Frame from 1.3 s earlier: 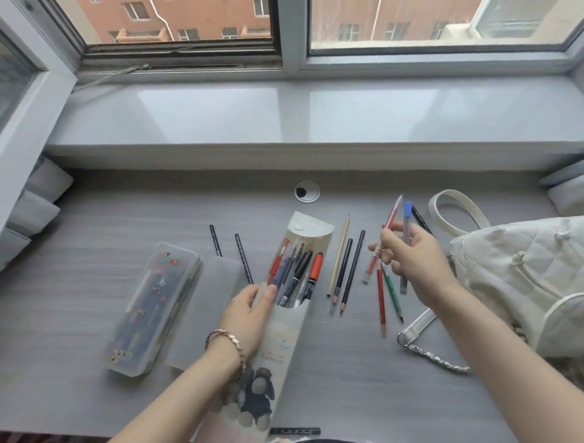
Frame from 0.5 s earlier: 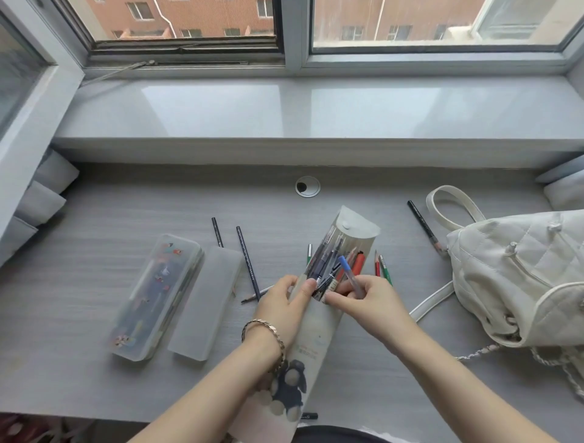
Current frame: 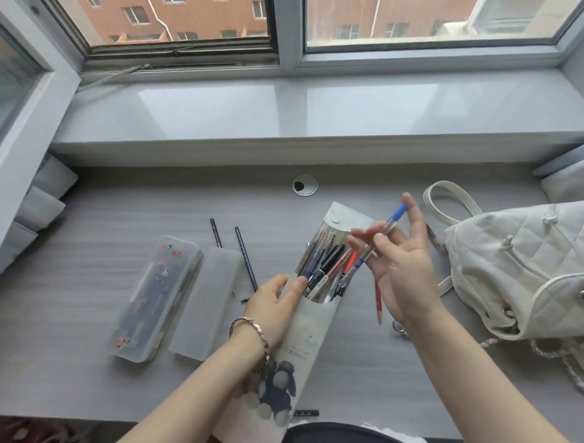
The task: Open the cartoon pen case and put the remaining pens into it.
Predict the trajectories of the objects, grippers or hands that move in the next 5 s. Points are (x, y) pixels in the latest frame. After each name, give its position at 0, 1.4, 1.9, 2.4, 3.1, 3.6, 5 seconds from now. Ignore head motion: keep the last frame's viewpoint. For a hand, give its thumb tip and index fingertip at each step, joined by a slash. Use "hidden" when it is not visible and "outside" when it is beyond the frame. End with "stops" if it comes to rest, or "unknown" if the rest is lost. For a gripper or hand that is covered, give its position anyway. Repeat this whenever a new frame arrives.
cartoon pen case: (299, 329) (291, 341) (298, 342) (295, 341) (299, 348) (289, 344) (298, 298)
blue-capped pen: (372, 247) (336, 304) (336, 304) (336, 304) (336, 304) (336, 304) hidden
left hand: (301, 274)/(305, 289) (299, 291)/(299, 310) (307, 293)/(310, 301) (304, 294)/(304, 298) (310, 302)/(313, 298) (311, 303)/(311, 316) (279, 353)/(266, 278)
right hand: (373, 233)/(396, 191) (384, 242)/(365, 231) (373, 261)/(363, 248) (376, 260)/(359, 251) (365, 262)/(342, 249) (373, 249)/(362, 247) (383, 277)/(413, 291)

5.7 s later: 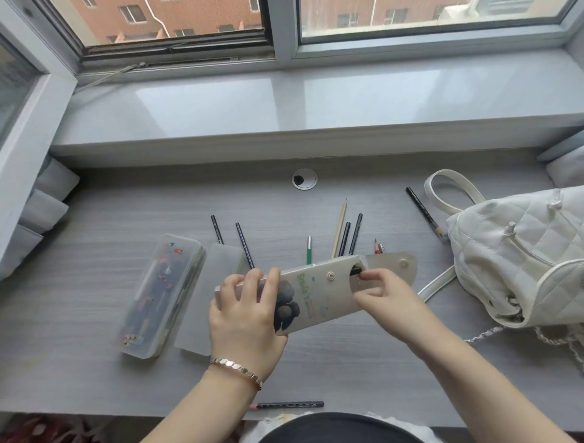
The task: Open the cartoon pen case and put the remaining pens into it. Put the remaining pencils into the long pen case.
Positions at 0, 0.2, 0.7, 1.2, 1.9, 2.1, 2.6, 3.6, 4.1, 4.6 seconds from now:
cartoon pen case: (301, 297) (302, 297) (310, 300) (309, 303) (304, 317) (309, 312) (310, 317) (213, 272) (145, 289) (145, 289)
long frosted pen case: (203, 297) (203, 297) (203, 297) (203, 297) (203, 297) (203, 297) (203, 297) (203, 297) (187, 290) (258, 302)
left hand: (276, 342)/(272, 276) (289, 349)/(274, 280) (294, 344)/(282, 278) (310, 336)/(288, 270) (269, 344)/(288, 282) (272, 338)/(296, 276) (274, 326)/(300, 283) (238, 296)/(193, 279) (224, 305)/(189, 272) (301, 319)/(291, 291)
right hand: (354, 294)/(352, 272) (359, 288)/(354, 261) (361, 270)/(355, 277) (360, 278)/(348, 277) (352, 317)/(359, 308) (348, 302)/(358, 302) (354, 313)/(360, 304) (300, 272)/(304, 244) (308, 294)/(303, 287) (287, 272)/(281, 274)

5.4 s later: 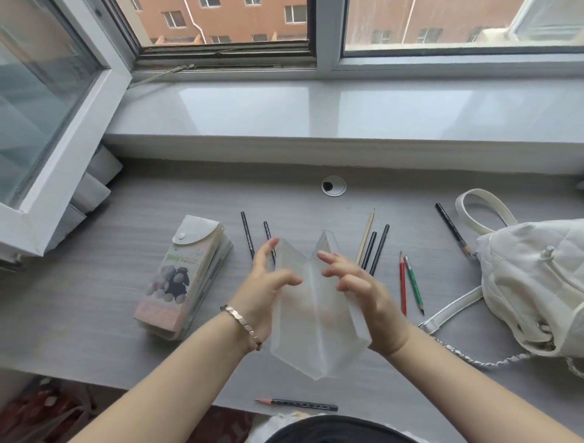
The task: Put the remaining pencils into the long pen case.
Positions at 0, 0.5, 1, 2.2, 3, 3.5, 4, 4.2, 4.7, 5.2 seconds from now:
long frosted pen case: (318, 306) (206, 307) (201, 331) (290, 315) (292, 300) (296, 294) (287, 283) (285, 285) (302, 299) (319, 305)
black patterned pencil: (297, 404) (297, 406) (288, 280) (343, 277) (315, 284) hidden hidden hidden hidden hidden
long black pencil: (270, 242) (270, 242) (270, 242) (321, 300) (306, 306) (296, 310) stops
bunch of one beige and two black pencils: (370, 248) (370, 248) (370, 248) (370, 248) (370, 248) (370, 248) (366, 251) (368, 261) (354, 295) (350, 304)
left hand: (306, 278)/(294, 245) (222, 275)/(218, 262) (236, 302)/(223, 295) (312, 324)/(285, 279) (307, 299)/(288, 280) (302, 290)/(286, 278) (293, 287)/(263, 270) (299, 288)/(263, 270) (319, 299)/(284, 279) (342, 294)/(301, 276)
right hand: (331, 297)/(331, 281) (284, 406)/(295, 382) (284, 320)/(289, 295) (334, 298)/(338, 302) (311, 281)/(300, 268) (313, 284)/(299, 271) (362, 255)/(377, 247) (362, 269)/(369, 269) (332, 275)/(337, 286) (334, 277)/(347, 301)

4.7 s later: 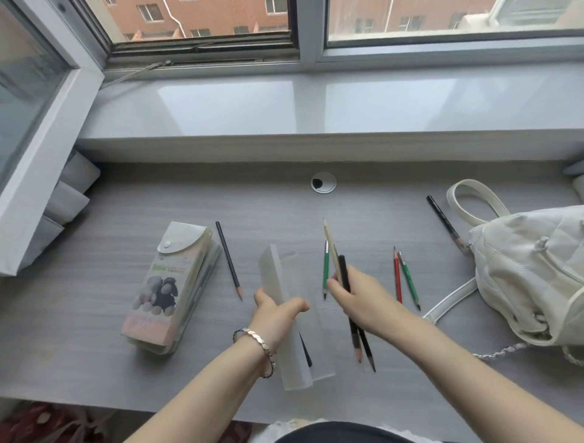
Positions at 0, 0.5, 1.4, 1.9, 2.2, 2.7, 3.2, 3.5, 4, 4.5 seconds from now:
long frosted pen case: (295, 315) (310, 319) (308, 316) (285, 311) (288, 310) (305, 310) (310, 308) (314, 302) (319, 288) (296, 300)
green pencil with silver end: (325, 270) (325, 270) (325, 270) (325, 265) (366, 251) (400, 252) (327, 310) stops
green pencil: (409, 279) (409, 279) (409, 279) (409, 279) (409, 279) (411, 251) (333, 293) stops
red pencil: (398, 278) (398, 278) (398, 278) (398, 278) (398, 278) (398, 278) (398, 278) (404, 270) (426, 227) (388, 267)
thick black pencil: (447, 223) (447, 223) (447, 223) (447, 223) (447, 223) (447, 223) (447, 223) (447, 223) (438, 217) (381, 293)
bunch of one beige and two black pencils: (349, 301) (346, 315) (317, 320) (308, 311) stops
left hand: (314, 303)/(277, 283) (337, 298)/(294, 279) (325, 275)/(281, 267) (295, 271)/(256, 272) (305, 272)/(268, 270) (314, 275)/(282, 270) (316, 266)/(295, 260) (324, 262)/(292, 259) (337, 250)/(302, 247) (303, 262)/(270, 257)
right hand: (326, 277)/(332, 288) (328, 280)/(343, 304) (327, 321)/(294, 298) (322, 267)/(330, 250) (363, 258)/(365, 256) (401, 262)/(404, 262) (349, 278)/(319, 288) (401, 279)/(408, 269) (437, 232)/(439, 224) (353, 257)/(354, 258)

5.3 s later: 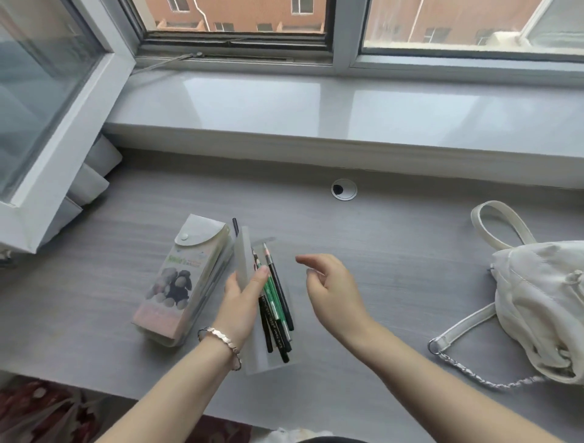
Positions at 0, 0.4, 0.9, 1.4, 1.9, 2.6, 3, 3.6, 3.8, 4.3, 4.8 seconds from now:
long frosted pen case: (266, 303) (215, 275) (244, 286) (309, 303) (319, 285) (320, 275) (307, 296) (306, 300) (306, 297) (309, 295) (316, 308)
black pencil with sharpened tip: (236, 228) (281, 240) (338, 254) (339, 277) (334, 284) hidden hidden hidden hidden hidden hidden
left hand: (265, 263)/(246, 260) (216, 237)/(206, 234) (245, 250)/(226, 245) (311, 267)/(299, 261) (322, 258)/(301, 248) (340, 278)/(294, 237) (306, 268)/(293, 254) (311, 272)/(303, 259) (311, 264)/(298, 261) (314, 261)/(295, 261) (347, 319)/(287, 256)
right hand: (313, 266)/(294, 254) (273, 287)/(252, 277) (330, 241)/(327, 240) (331, 250)/(333, 246) (367, 276)/(365, 267) (348, 294)/(318, 283) (330, 274)/(310, 268) (305, 296)/(300, 282) (308, 299)/(304, 263) (304, 367)/(300, 326) (328, 290)/(324, 313)

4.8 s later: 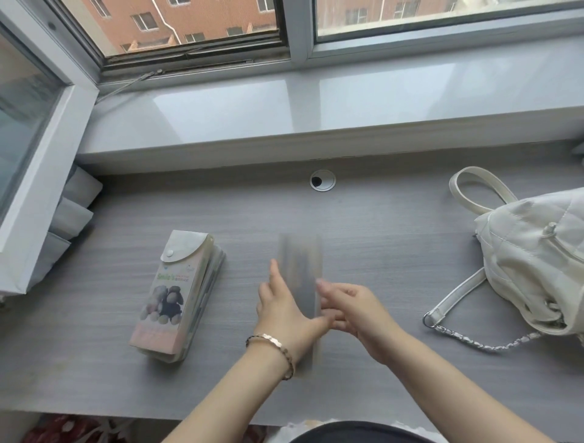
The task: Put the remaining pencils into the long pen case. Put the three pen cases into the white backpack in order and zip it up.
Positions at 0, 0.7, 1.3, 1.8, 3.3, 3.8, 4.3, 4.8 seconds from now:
long frosted pen case: (300, 301) (239, 287) (236, 300) stops
white quilted backpack: (536, 260) (536, 260) (536, 260) (521, 254) (380, 296) (379, 276) (383, 284) (382, 288)
left hand: (334, 308)/(269, 255) (256, 299)/(220, 266) (459, 281)/(449, 262) (501, 288)/(493, 266) (360, 279)/(347, 309) (362, 286)/(345, 277) (368, 309)/(366, 289) (358, 352)/(372, 307)
right hand: (310, 282)/(310, 305) (329, 297)/(321, 299) (558, 274)/(567, 272) (534, 252)/outside (395, 313)/(402, 287) outside/(456, 435) (393, 277)/(416, 278) (409, 157)/(419, 163)

